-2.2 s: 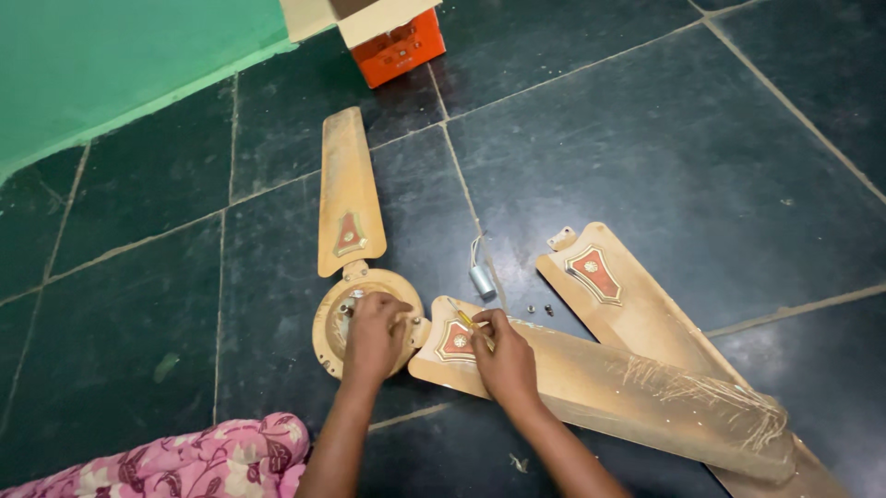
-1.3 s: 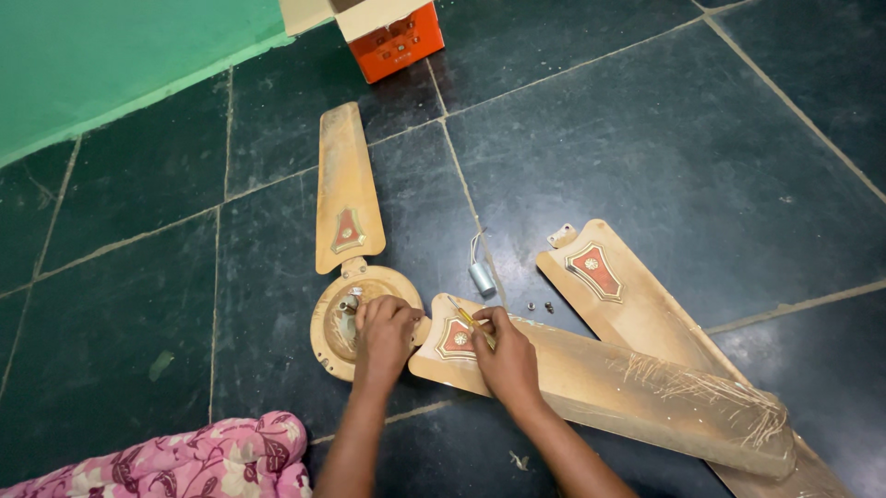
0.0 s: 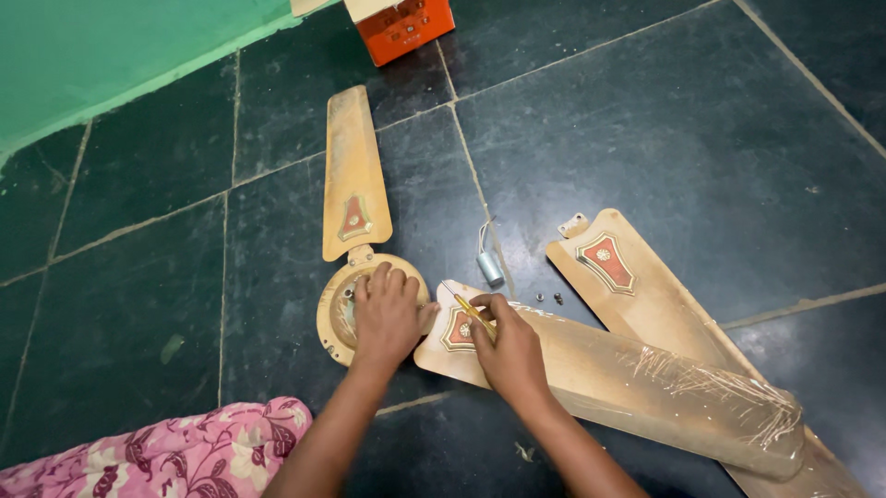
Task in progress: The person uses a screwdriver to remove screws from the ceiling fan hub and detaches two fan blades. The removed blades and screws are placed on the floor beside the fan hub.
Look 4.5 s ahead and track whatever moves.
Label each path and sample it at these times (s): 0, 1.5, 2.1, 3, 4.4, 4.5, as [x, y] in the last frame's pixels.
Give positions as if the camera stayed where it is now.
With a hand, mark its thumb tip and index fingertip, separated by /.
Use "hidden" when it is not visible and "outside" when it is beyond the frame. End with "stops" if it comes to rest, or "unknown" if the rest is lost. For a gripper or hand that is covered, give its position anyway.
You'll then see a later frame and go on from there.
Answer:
yellow-handled screwdriver: [471, 310] [451, 307] [412, 374] [430, 367] [441, 349] [443, 347]
left hand: [431, 308]/[415, 291] [342, 380]/[357, 400] [388, 380]/[407, 395] [403, 393]/[397, 375] [409, 401]/[398, 381] [406, 398]/[398, 383]
right hand: [472, 319]/[478, 302] [447, 331]/[445, 322] [407, 393]/[408, 384] [425, 385]/[420, 366] [427, 381]/[428, 369] [432, 374]/[433, 366]

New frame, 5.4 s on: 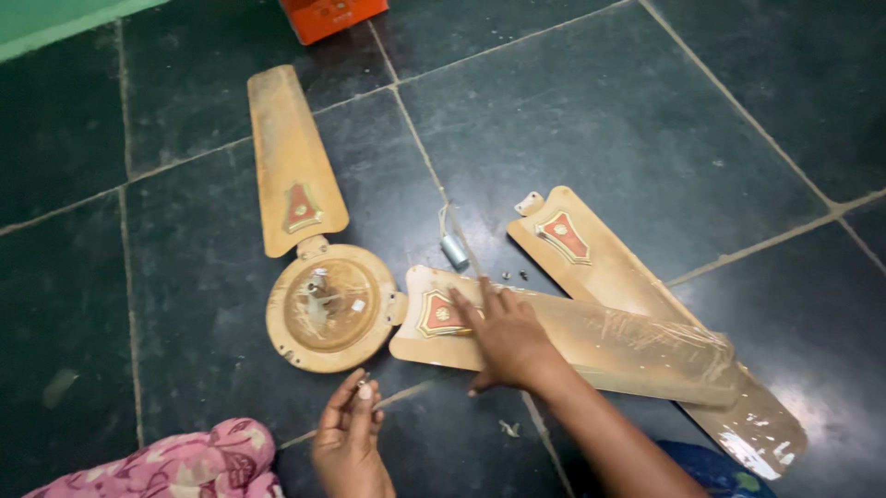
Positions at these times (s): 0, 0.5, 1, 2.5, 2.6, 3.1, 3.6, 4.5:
yellow-handled screwdriver: [463, 322] [481, 314] [560, 270] [512, 270] [511, 274] [465, 288] [402, 332] [395, 343]
tan fan blade with red emblem: [565, 338] [568, 332] [643, 331] [639, 323] stops
small metal screw: [365, 379] [370, 379] [355, 377] hidden hidden hidden [503, 291] [503, 291]
left hand: [366, 391]/[359, 377] [368, 389]/[361, 374] [362, 390]/[351, 373] [374, 389]/[368, 373] [374, 388]/[365, 371] [382, 384]/[360, 362] [336, 392]/[332, 372] [310, 400]/[326, 366]
right hand: [475, 397]/[455, 284] [495, 369]/[478, 269] [545, 313]/[578, 231] [516, 283]/[520, 269] [516, 286]/[518, 277] [471, 306]/[465, 280] [420, 359]/[404, 332] [415, 373]/[400, 345]

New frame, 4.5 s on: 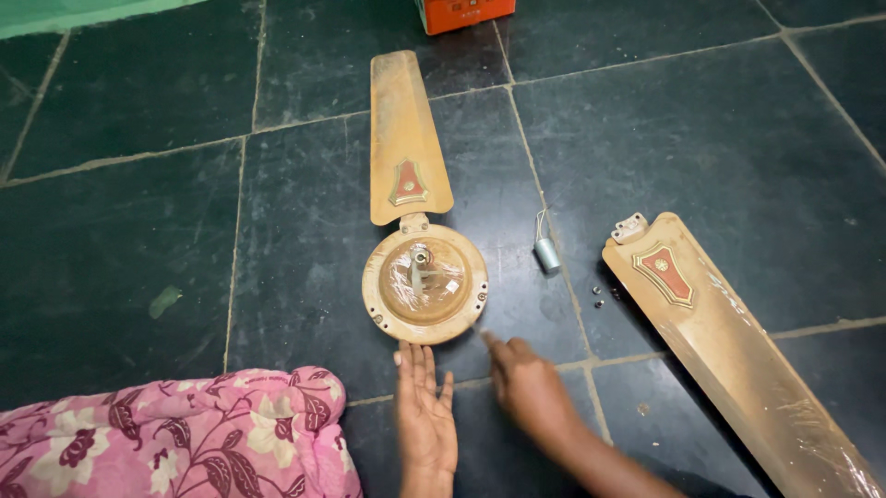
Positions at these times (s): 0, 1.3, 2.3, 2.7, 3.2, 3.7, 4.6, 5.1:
yellow-handled screwdriver: [480, 331] [490, 327] [501, 308] [500, 304] [495, 309] [494, 313] [525, 299] [514, 306]
left hand: [396, 363]/[406, 336] [388, 365]/[405, 335] [493, 379]/[422, 337] [494, 380]/[423, 337] [497, 378]/[424, 338] [497, 380]/[424, 338] [508, 380]/[432, 337] [497, 375]/[436, 325]
right hand: [494, 364]/[485, 333] [498, 355]/[490, 328] [521, 338]/[508, 307] [520, 339]/[509, 306] [513, 344]/[500, 309] [513, 348]/[500, 312] [527, 314]/[522, 290] [516, 315]/[508, 295]

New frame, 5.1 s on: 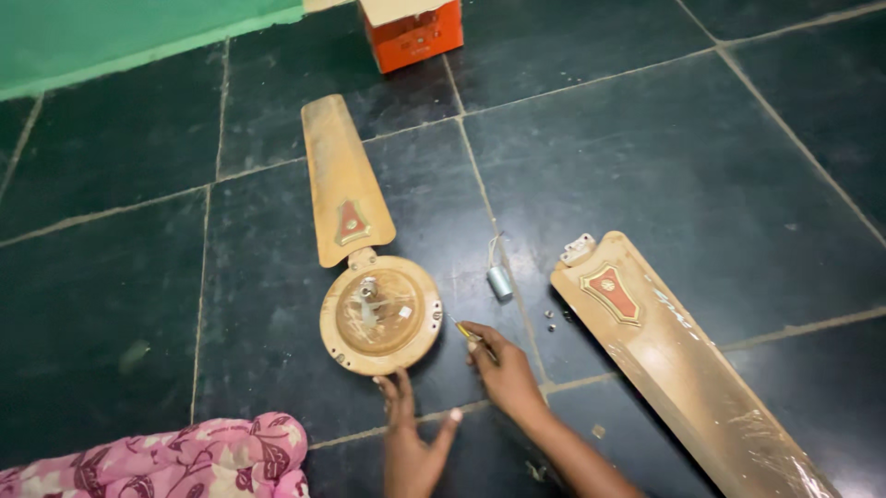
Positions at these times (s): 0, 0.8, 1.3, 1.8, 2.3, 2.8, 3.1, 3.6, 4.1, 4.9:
yellow-handled screwdriver: [471, 336] [466, 336] [466, 330] [467, 328] [452, 343] [461, 365] [453, 346] [449, 341] [430, 354] [410, 367]
tan ceiling fan hub with one blade: [381, 314] [377, 307] [383, 317] [386, 324] [397, 323] stops
left hand: [455, 408]/[392, 363] [317, 288]/[330, 296] [342, 352]/[344, 351] [361, 366]/[365, 362] [360, 429]/[367, 449] [435, 407]/[369, 376] [455, 421]/[391, 383] [447, 414]/[387, 377] [447, 415]/[386, 378] [454, 419]/[389, 378]
right hand: [472, 345]/[465, 325] [470, 348]/[464, 330] [470, 340]/[465, 322] [471, 338]/[464, 321] [461, 353]/[461, 339] [463, 371]/[468, 354] [456, 353]/[456, 338] [450, 346]/[458, 328] [440, 362]/[442, 341] [421, 380]/[407, 350]

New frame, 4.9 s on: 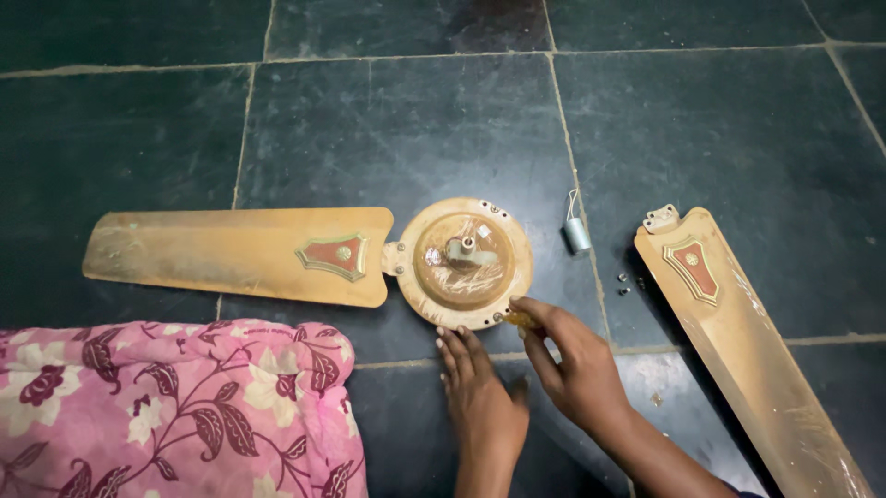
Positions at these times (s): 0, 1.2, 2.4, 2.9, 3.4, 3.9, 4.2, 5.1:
yellow-handled screwdriver: [519, 320] hidden [497, 352] [561, 342] [550, 332] [544, 336] [536, 334] [515, 359]
tan ceiling fan hub with one blade: [465, 263] [451, 280] [454, 279] [462, 272] stops
left hand: [526, 379]/[458, 323] [456, 354]/[428, 327] [431, 346]/[436, 340] [453, 353]/[427, 330] [517, 386]/[476, 316] [519, 384]/[474, 316] [533, 367]/[499, 307] [538, 364]/[504, 364]
right hand: [527, 335]/[522, 301] [503, 352]/[519, 346] [504, 370]/[503, 358] [567, 355]/[568, 331] [559, 343]/[562, 323] [555, 349]/[558, 318] [539, 348]/[544, 327] [511, 380]/[524, 345]

